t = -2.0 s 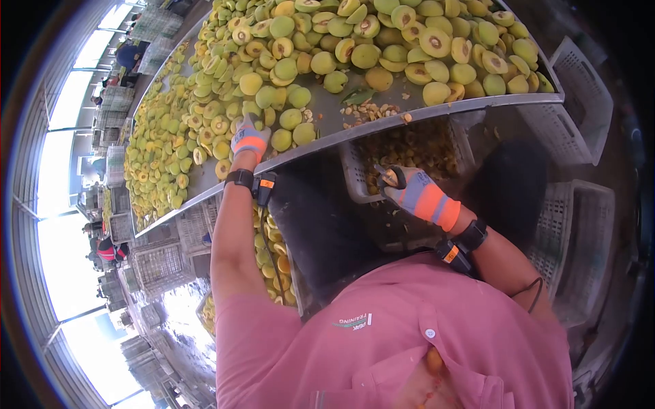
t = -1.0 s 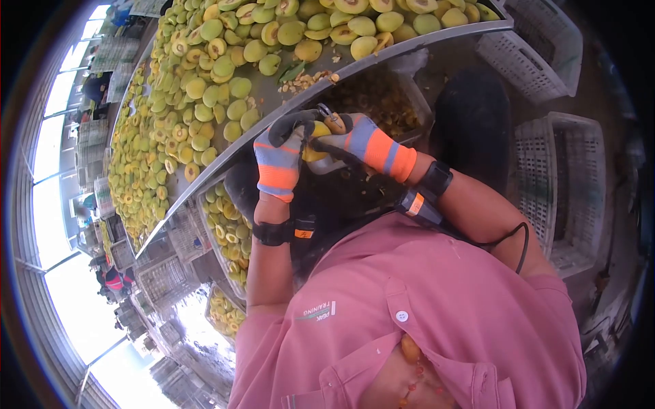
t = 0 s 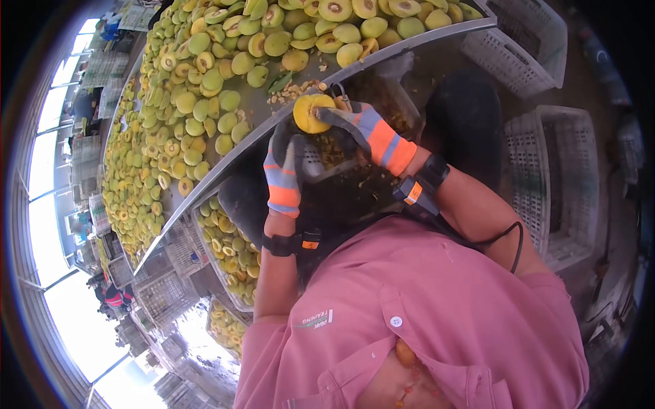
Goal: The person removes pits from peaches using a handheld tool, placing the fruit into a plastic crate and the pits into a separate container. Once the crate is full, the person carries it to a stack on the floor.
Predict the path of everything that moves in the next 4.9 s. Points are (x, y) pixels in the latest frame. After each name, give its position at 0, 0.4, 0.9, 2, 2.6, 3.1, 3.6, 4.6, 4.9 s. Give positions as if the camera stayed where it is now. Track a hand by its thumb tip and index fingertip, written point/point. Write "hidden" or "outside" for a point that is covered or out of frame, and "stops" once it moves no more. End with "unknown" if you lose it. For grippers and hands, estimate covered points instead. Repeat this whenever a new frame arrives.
wooden-handled pitting tool: (342, 102) (326, 129) (327, 139) (329, 154) (333, 201) (341, 142) (334, 127) (330, 128) (335, 121)
peach half: (313, 112) (298, 142) (302, 131) (310, 137) (300, 179) (335, 110) (211, 188) hidden hidden
left hand: (302, 141)/(297, 129) (275, 131)/(294, 123) (306, 129)/(299, 118) (322, 131)/(325, 129) (318, 202)/(322, 165) (324, 100)/(342, 95) (206, 182)/(202, 176) (268, 75)/(252, 67) (276, 80)/(272, 75)
right hand: (319, 108)/(327, 123) (313, 145)/(321, 148) (315, 157)/(321, 157) (324, 171)/(324, 172) (337, 236)/(325, 241) (350, 163)/(339, 175) (322, 136)/(324, 146) (320, 144)/(331, 153) (322, 137)/(328, 142)

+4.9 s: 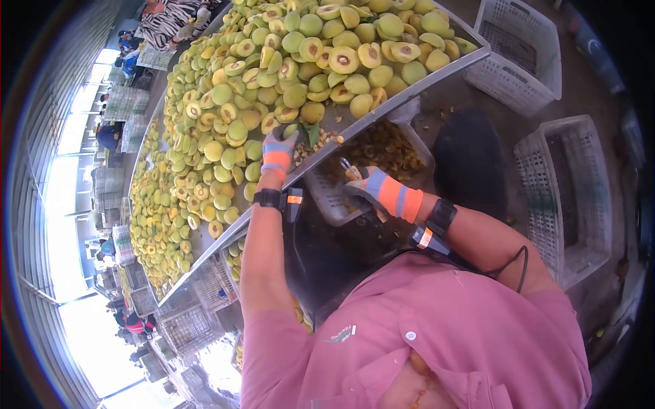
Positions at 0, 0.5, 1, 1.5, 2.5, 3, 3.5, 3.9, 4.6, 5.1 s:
wooden-handled pitting tool: (353, 173) (350, 168) (350, 170) (351, 177) (355, 186) (353, 187) (354, 199) (360, 205) (359, 189) (358, 179)
peach half: (292, 132) (326, 170) (330, 173) (331, 172) hidden hidden (349, 185) (336, 189) (309, 201) (295, 208)
left hand: (297, 133)/(293, 128) (328, 165)/(324, 145) (319, 160)/(325, 153) (341, 173)/(328, 151) (334, 167)/(329, 165) (333, 168)/(339, 162) (338, 174)/(348, 171) (342, 193)/(345, 174) (379, 196)/(384, 179) (299, 204)/(300, 198)
right hand: (342, 188)/(349, 192) (343, 182)/(342, 180) (344, 186)/(345, 183) (344, 195)/(349, 196) (358, 214)/(341, 202) (356, 219)/(354, 214) (361, 226)/(355, 224) (365, 230)/(351, 227) (399, 197)/(393, 209) (363, 204)/(355, 203)

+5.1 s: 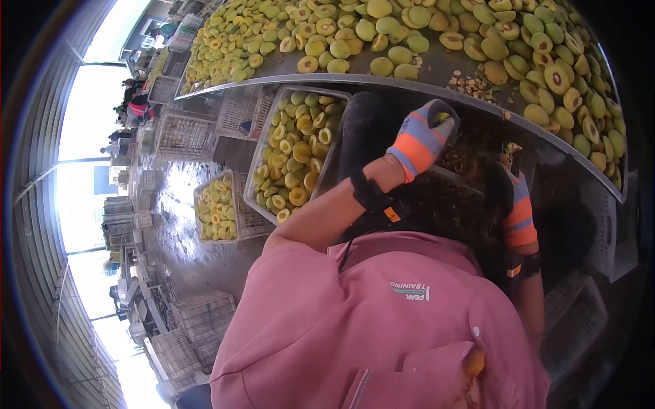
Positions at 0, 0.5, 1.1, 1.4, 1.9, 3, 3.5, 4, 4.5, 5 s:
wooden-handled pitting tool: (507, 160) (471, 166) (468, 171) (467, 172) (467, 173) (460, 174) (457, 176) (465, 184) hidden hidden
peach half: (442, 119) (260, 185) (261, 188) (271, 180) (271, 181) hidden hidden hidden hidden hidden
left hand: (450, 121)/(452, 117) (265, 180)/(270, 177) (264, 181)/(268, 180) (268, 183)/(268, 174) (267, 180)/(267, 174) (294, 151)/(288, 148) (300, 171)/(291, 173) (312, 165)/(297, 153) (254, 176)/(250, 174) (245, 187)/(246, 182)
right hand: (490, 179)/(483, 171) (460, 170)/(455, 170) (457, 175)/(459, 179) (457, 177)/(455, 178) (458, 177)/(454, 177) (449, 179)/(451, 177) (448, 183)/(448, 179) (456, 195)/(461, 184) (457, 213)/(449, 191) (466, 213)/(460, 193)

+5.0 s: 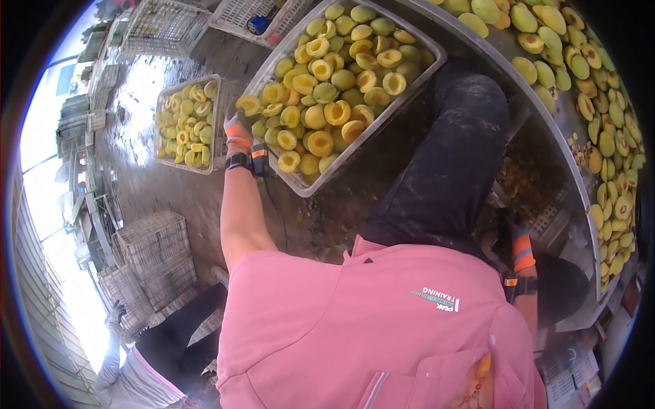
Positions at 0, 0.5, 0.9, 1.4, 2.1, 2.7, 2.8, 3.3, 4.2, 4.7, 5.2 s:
wooden-handled pitting tool: hidden hidden hidden hidden hidden hidden hidden (511, 214) (524, 225) (520, 220) (517, 217)
left hand: (242, 108)/(244, 100) (236, 105)/(233, 97) (272, 96)/(249, 91) (270, 105)/(251, 98) (275, 96)/(267, 80) (288, 115)/(276, 101) (287, 113)/(276, 98) (309, 153)/(282, 146) (350, 128)/(340, 120) (394, 97)/(382, 81) (383, 77)/(364, 56)
right hand: (496, 236)/(499, 214) (503, 220)/(501, 214) (499, 223)/(503, 214) (499, 214)/(501, 206) (498, 221)/(501, 209) (499, 216)/(506, 208) (503, 214)/(508, 210) (505, 217)/(510, 208) (517, 232)/(520, 223) (514, 230)/(518, 220) (512, 226)/(515, 218)

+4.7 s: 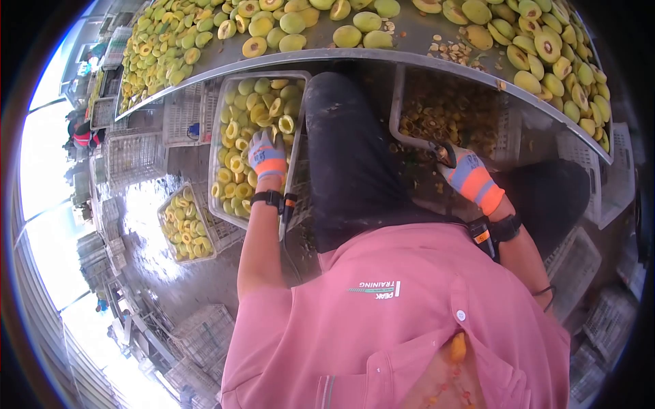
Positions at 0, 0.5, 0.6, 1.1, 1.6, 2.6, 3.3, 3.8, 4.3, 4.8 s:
wooden-handled pitting tool: (441, 153) (441, 154) (441, 154) (460, 142) (549, 138) (555, 132) (509, 122) (522, 152) (486, 126) (468, 135)
peach half: hidden hidden hidden hidden hidden (529, 63) (511, 109) (520, 129) (461, 91) (229, 184)
left hand: (282, 137)/(270, 131) (273, 126)/(253, 121) (279, 127)/(254, 121) (258, 132)/(253, 126) (498, 59)/(492, 50) (527, 68)/(526, 61) (517, 89)/(517, 91) (526, 130)/(542, 124) (458, 62)/(469, 75) (237, 176)/(232, 170)
right hand: (438, 167)/(442, 154) (439, 165)/(442, 155) (437, 164)/(441, 154) (452, 151)/(453, 142) (538, 135)/(534, 124) (544, 130)/(543, 120) (501, 133)/(495, 123) (515, 168)/(510, 176) (478, 136)/(474, 140) (454, 141)/(455, 148)

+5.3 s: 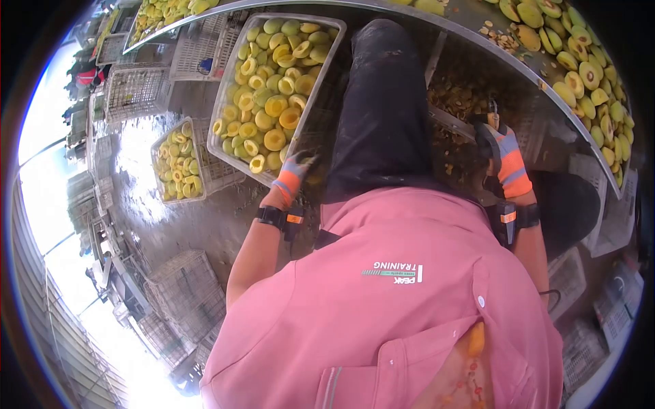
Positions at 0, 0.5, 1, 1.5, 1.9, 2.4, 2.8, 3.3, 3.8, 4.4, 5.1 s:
wooden-handled pitting tool: (493, 119) (487, 122) (482, 121) (559, 126) (574, 145) (557, 124) (544, 119) (544, 116) (546, 121) (534, 122) (537, 149)
peach half: (564, 94) (564, 94) (564, 94) (564, 94) (571, 96) (547, 87) (538, 100) (541, 101) (542, 102) (540, 107) (541, 136)
left hand: (317, 167)/(317, 156) (234, 137)/(239, 134) (283, 145)/(255, 147) (404, 6)/(403, 1) (582, 110)/(575, 94) (558, 101)/(561, 78) (549, 113)/(553, 83) (555, 85)/(554, 86) (556, 92)/(557, 94) (547, 105)/(553, 103) (559, 136)/(555, 140)
right hand: (476, 122)/(478, 129) (473, 140)/(469, 128) (474, 127)/(474, 126) (549, 120)/(545, 114) (567, 138)/(564, 134) (549, 127)/(547, 118) (537, 122)/(532, 116) (539, 122)/(532, 115) (540, 125)/(531, 118) (527, 131)/(519, 130) (534, 161)/(521, 159)

